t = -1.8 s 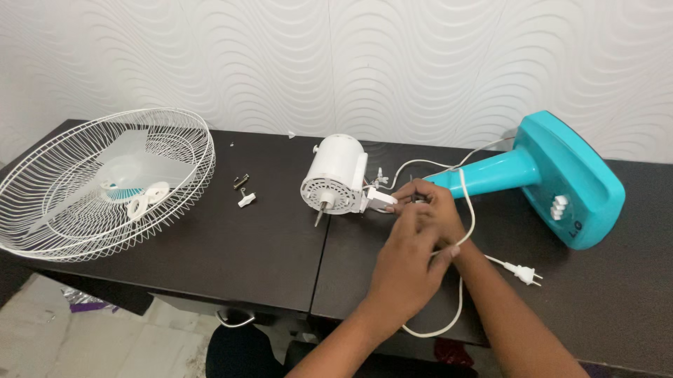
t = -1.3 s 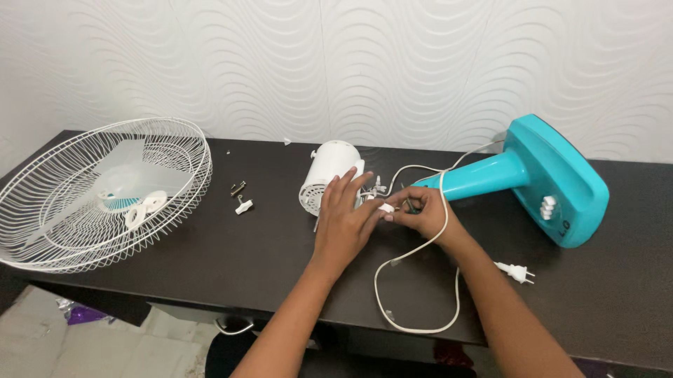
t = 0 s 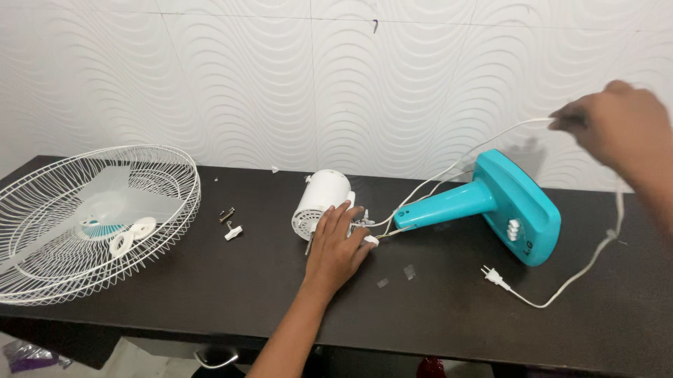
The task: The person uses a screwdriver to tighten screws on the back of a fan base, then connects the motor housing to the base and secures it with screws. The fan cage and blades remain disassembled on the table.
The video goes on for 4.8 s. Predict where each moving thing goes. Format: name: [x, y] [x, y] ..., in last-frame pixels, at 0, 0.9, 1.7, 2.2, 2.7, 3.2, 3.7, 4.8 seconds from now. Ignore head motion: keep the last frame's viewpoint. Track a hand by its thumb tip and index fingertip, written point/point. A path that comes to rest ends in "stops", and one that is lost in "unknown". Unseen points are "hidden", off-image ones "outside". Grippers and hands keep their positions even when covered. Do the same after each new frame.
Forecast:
teal fan base with neck: [500, 205] [500, 205] [500, 205] [500, 205] [504, 202] [498, 225] [508, 229] [482, 227]
white power cord with plug: [552, 121] [572, 205] [646, 117] [393, 178] [407, 186] stops
left hand: [373, 244]/[365, 235] [374, 243]/[367, 231] [373, 246]/[366, 234] [373, 244]/[365, 234] [372, 242]/[366, 231] [364, 230]/[360, 217] [362, 225]/[354, 211] [315, 204]/[278, 185]
right hand: [573, 134]/[583, 126] [529, 305]/[531, 296] [657, 54]/[650, 61] [379, 183]/[378, 172] [425, 239]/[416, 202] [413, 256]/[401, 223] [410, 244]/[404, 211] [365, 233]/[365, 221]

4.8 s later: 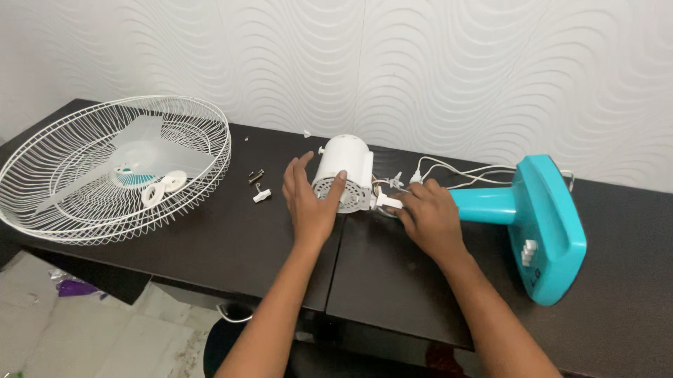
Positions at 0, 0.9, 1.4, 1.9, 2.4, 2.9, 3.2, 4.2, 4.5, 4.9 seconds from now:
white fan motor housing: [344, 173] [351, 170] [356, 170] [362, 173] [356, 174] [349, 179] [343, 184] [340, 192] stops
left hand: [346, 176]/[309, 152] [342, 183]/[327, 159] [352, 194]/[330, 155] [343, 182]/[337, 154] [355, 203]/[337, 154] [347, 206]/[324, 158] [345, 201]/[311, 148] [379, 222]/[371, 185] [366, 231]/[371, 189] [369, 226]/[370, 185]
right hand: [394, 212]/[396, 200] [391, 189]/[385, 196] [396, 193]/[389, 207] [401, 193]/[394, 201] [394, 202]/[390, 212] [390, 201]/[387, 218] [386, 202]/[387, 222] [382, 199]/[388, 220] [381, 195]/[388, 219] [427, 207]/[439, 185]

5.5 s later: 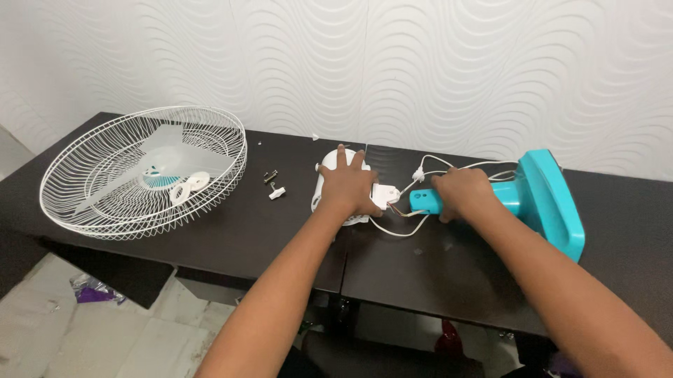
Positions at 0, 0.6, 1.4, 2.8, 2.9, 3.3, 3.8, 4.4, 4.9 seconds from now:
teal fan base with neck: [532, 203] [523, 200] [506, 197] [505, 197] [505, 197] [505, 198] [505, 198] [498, 184] [495, 182]
left hand: [377, 219]/[373, 182] [374, 214]/[372, 177] [374, 217]/[374, 182] [378, 218]/[380, 171] [381, 219]/[382, 175] [377, 217]/[375, 177] [377, 212]/[373, 174] [375, 210]/[369, 163] [377, 211]/[369, 169]
right hand: [448, 222]/[442, 189] [430, 210]/[430, 176] [417, 211]/[409, 175] [417, 208]/[406, 171] [415, 210]/[407, 172] [415, 210]/[408, 171] [414, 207]/[408, 169] [411, 198]/[405, 160] [409, 195]/[404, 157]

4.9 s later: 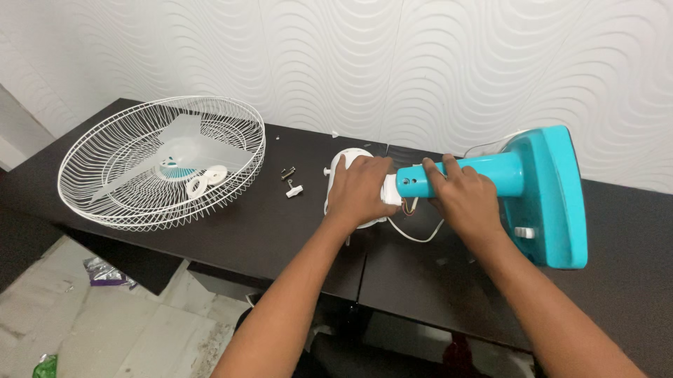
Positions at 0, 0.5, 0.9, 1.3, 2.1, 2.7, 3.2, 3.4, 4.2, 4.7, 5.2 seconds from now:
green-handled screwdriver: hidden hidden hidden hidden hidden hidden [422, 260] [424, 238] [422, 174] [398, 176] [404, 178]
left hand: [396, 213]/[390, 169] [398, 210]/[407, 165] [397, 209]/[405, 166] [396, 211]/[407, 164] [396, 208]/[405, 161] [396, 208]/[404, 162] [394, 206]/[404, 159] [392, 206]/[402, 161] [390, 206]/[401, 160] [397, 208]/[391, 158] [398, 204]/[394, 158]
right hand: [431, 198]/[428, 158] [431, 195]/[427, 159] [430, 199]/[427, 155] [430, 203]/[428, 156] [420, 206]/[420, 156] [437, 234]/[436, 244] [432, 235]/[428, 238] [443, 219]/[434, 222] [413, 180]/[416, 171] [396, 176]/[399, 167] [398, 190]/[399, 169]

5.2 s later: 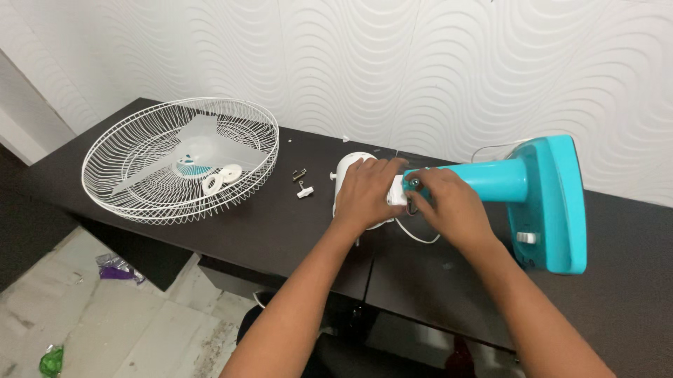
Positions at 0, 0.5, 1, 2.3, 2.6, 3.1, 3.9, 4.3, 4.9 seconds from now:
long metal bolt: [299, 175] [299, 175] [299, 175] [299, 175] [299, 175] [303, 176] [294, 179] [356, 196] [473, 227]
left hand: [407, 210]/[405, 164] [405, 211]/[404, 169] [407, 213]/[406, 177] [420, 221]/[423, 157] [352, 180]/[343, 160] [292, 192]/[302, 177] [292, 183]/[288, 173] [386, 227]/[378, 207] [422, 212]/[419, 192]
right hand: [408, 195]/[409, 175] [409, 213]/[425, 218] [406, 255]/[414, 260] [405, 255]/[412, 263] [403, 260]/[413, 266] [403, 263]/[412, 268] [402, 259]/[412, 264] [412, 255]/[424, 224] [462, 220]/[459, 212]

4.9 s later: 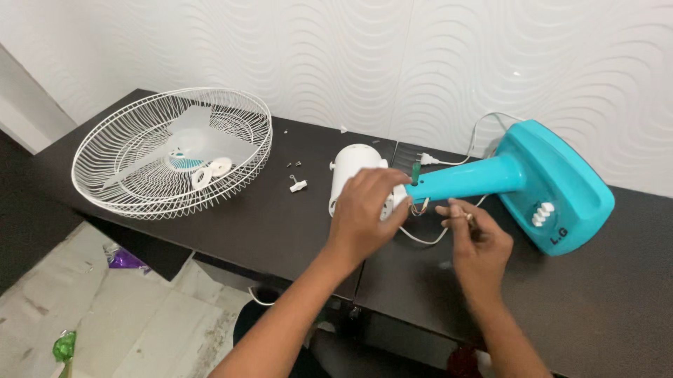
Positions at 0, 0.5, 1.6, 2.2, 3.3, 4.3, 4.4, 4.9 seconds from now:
green-handled screwdriver: [415, 173] [411, 165] hidden hidden [481, 146] [414, 178] [410, 181] [420, 175]
long metal bolt: [463, 216] [449, 157] [413, 169] [414, 173] hidden hidden hidden hidden
left hand: [410, 202]/[406, 181] [415, 175]/[417, 166] [407, 191]/[397, 150] [407, 196]/[396, 158] [440, 181]/[422, 134] [288, 172]/[295, 157] [291, 173]/[297, 160] [292, 171]/[291, 155]
right hand: [454, 209]/[451, 201] [437, 159]/[441, 145] [418, 174]/[416, 166] [414, 180]/[412, 170] [491, 143]/[488, 141] [408, 182]/[414, 169] [404, 186]/[409, 170] [415, 178]/[418, 166]

